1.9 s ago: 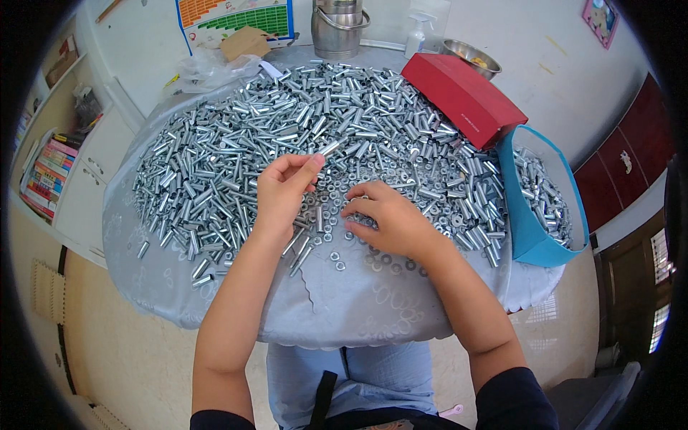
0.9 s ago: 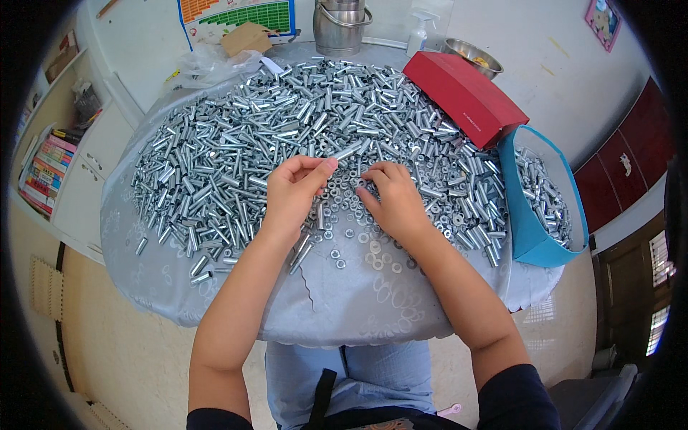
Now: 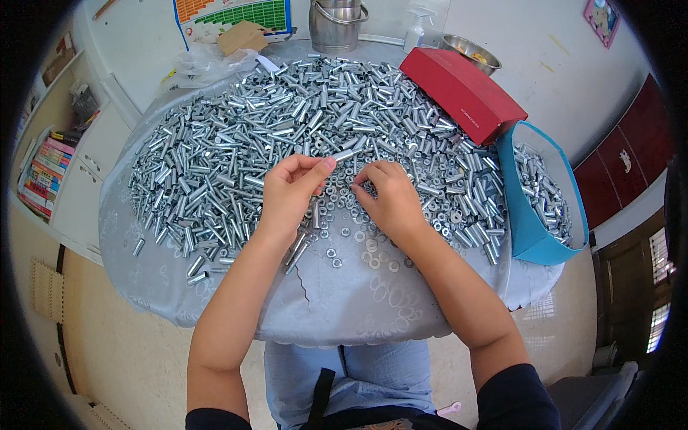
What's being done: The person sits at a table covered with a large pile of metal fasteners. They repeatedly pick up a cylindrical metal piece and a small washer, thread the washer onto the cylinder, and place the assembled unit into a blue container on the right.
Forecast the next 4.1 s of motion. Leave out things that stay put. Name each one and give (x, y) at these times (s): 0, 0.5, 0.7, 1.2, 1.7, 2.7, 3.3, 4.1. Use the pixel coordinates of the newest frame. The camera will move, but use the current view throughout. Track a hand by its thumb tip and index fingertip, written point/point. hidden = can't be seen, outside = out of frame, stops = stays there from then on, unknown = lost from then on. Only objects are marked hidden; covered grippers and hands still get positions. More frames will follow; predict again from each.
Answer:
silver sleeve anchor bolt: (342, 156) (351, 166) (350, 165) (350, 165) (354, 169) (339, 155) (340, 155) (345, 162)
flat metal washer: (354, 184) (369, 162) (369, 162) (365, 163) (365, 168) (352, 151) (352, 152) (357, 160)
left hand: (331, 161)/(326, 168) (337, 167)/(332, 173) (337, 167)/(334, 174) (335, 167)/(332, 173) (336, 170)/(336, 174) (318, 156)/(323, 164) (318, 156)/(323, 162) (326, 160)/(328, 168)
right hand: (360, 188)/(365, 182) (372, 165)/(370, 163) (375, 163)/(371, 159) (374, 165)/(368, 159) (371, 165)/(365, 162) (367, 174)/(366, 162) (355, 221)/(350, 212) (375, 168)/(374, 161)

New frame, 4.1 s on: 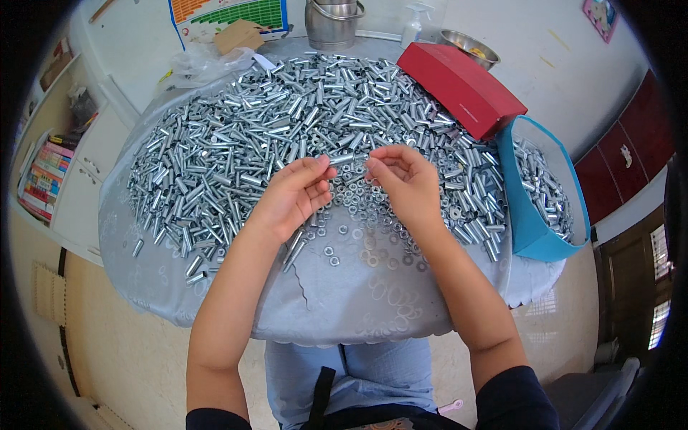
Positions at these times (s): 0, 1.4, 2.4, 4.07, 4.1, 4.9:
small metal lock washer: (368, 157) (367, 156) (362, 159) (347, 148) stops
silver hex nut: (343, 229) (343, 229) (343, 229) (343, 229) (343, 229) (373, 154)
left hand: (321, 158)/(324, 165) (324, 160)/(326, 169) (323, 159)/(322, 169) (309, 149)/(313, 161) stops
right hand: (371, 164)/(371, 157) (375, 163)/(374, 145) (372, 167)/(369, 150) (350, 239)/(342, 228) (349, 239)/(342, 228) (373, 160)/(378, 150)

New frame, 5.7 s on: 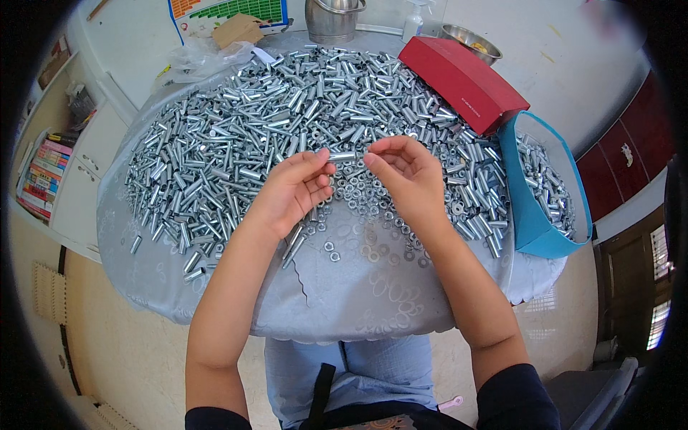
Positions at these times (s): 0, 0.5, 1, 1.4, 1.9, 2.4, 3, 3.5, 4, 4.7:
silver hex nut: (367, 153) (368, 155) (369, 159) (373, 164) (366, 160) stops
right hand: (369, 159)/(374, 147) (372, 156)/(372, 149) (374, 150)/(369, 153) (376, 150)/(367, 156) (365, 160)/(365, 156) (365, 157)/(367, 160) (371, 149)/(372, 188) (365, 155)/(375, 201) (365, 154)/(368, 208) (371, 150)/(361, 196)

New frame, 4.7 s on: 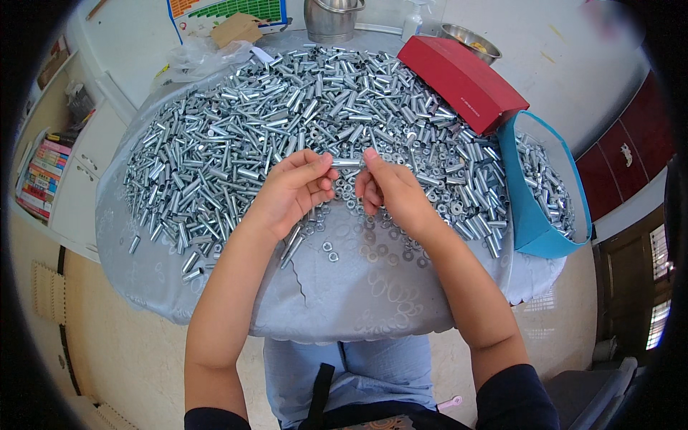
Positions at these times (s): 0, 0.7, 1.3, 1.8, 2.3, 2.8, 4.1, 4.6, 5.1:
silver sleeve anchor bolt: (346, 163) (353, 172) (344, 161) (345, 161) (348, 169) (357, 181) (344, 168) (354, 180) (345, 168)
flat metal washer: hidden (369, 175) (359, 162) (361, 162) (367, 174) (373, 185) hidden (369, 184) (361, 172)
small metal lock washer: hidden (372, 176) (362, 163) (363, 162) (369, 174) (375, 186) hidden (372, 186) (363, 172)
silver hex nut: (364, 163) (377, 177) (366, 163) (368, 162) (374, 175) (379, 189) hidden (376, 187) (367, 173)
left hand: (323, 154)/(325, 164) (331, 162)/(329, 170) (321, 154)/(321, 165) (322, 153)/(321, 164) (329, 163)/(330, 169) (335, 170)/(335, 177) (326, 159)/(327, 168) (332, 168)/(331, 176) (323, 156)/(324, 167)
right hand: (369, 149)/(360, 196) (371, 151)/(362, 180) (354, 173)/(356, 190) (349, 173)/(359, 186) (355, 160)/(359, 174) (363, 150)/(362, 166) (353, 172)/(356, 164) (360, 158)/(361, 162) (351, 179)/(355, 170)

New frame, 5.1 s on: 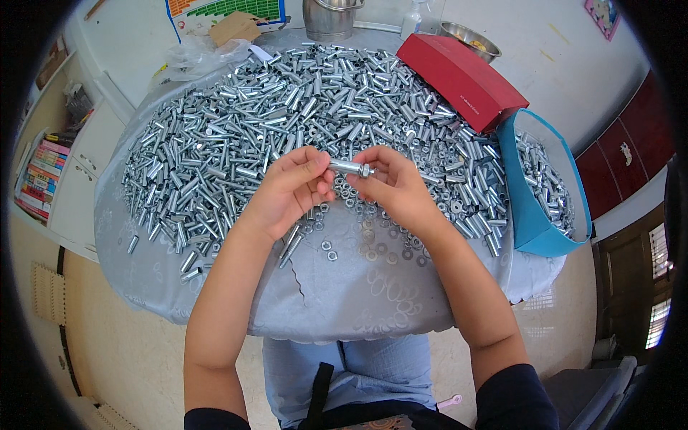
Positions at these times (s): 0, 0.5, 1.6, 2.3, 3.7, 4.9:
left hand: (322, 154)/(323, 165) (321, 151)/(322, 163) (328, 157)/(328, 168) (333, 167)/(329, 168) (324, 155)/(319, 166) (317, 145)/(327, 167)
right hand: (350, 178)/(354, 168) (351, 170)/(362, 194) (359, 168)/(373, 186) (379, 140)/(383, 197) (343, 186)/(359, 181) (346, 177)/(359, 195)

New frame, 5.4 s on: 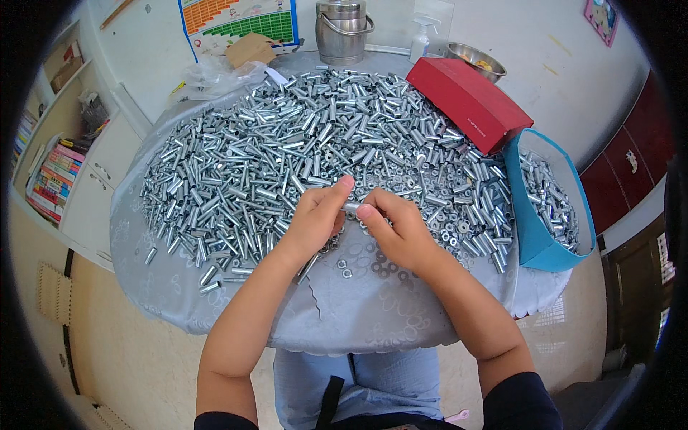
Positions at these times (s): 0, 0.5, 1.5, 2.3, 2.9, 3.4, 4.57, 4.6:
silver sleeve anchor bolt: (351, 207) (351, 205) (345, 208) (343, 216) (341, 225) (344, 227) hidden hidden
left hand: (345, 177)/(336, 217) (340, 178)/(332, 221) (332, 182)/(321, 221) (332, 183)/(322, 224) (325, 197)/(315, 224) (331, 202)/(321, 221) (348, 205)/(331, 223) (346, 202)/(331, 219)
right hand: (357, 212)/(365, 216) (360, 206)/(368, 220) (357, 203)/(364, 227) (352, 222)/(358, 227) (351, 215)/(361, 245) (353, 210)/(370, 245) (518, 136)/(498, 124) (510, 135)/(490, 126)

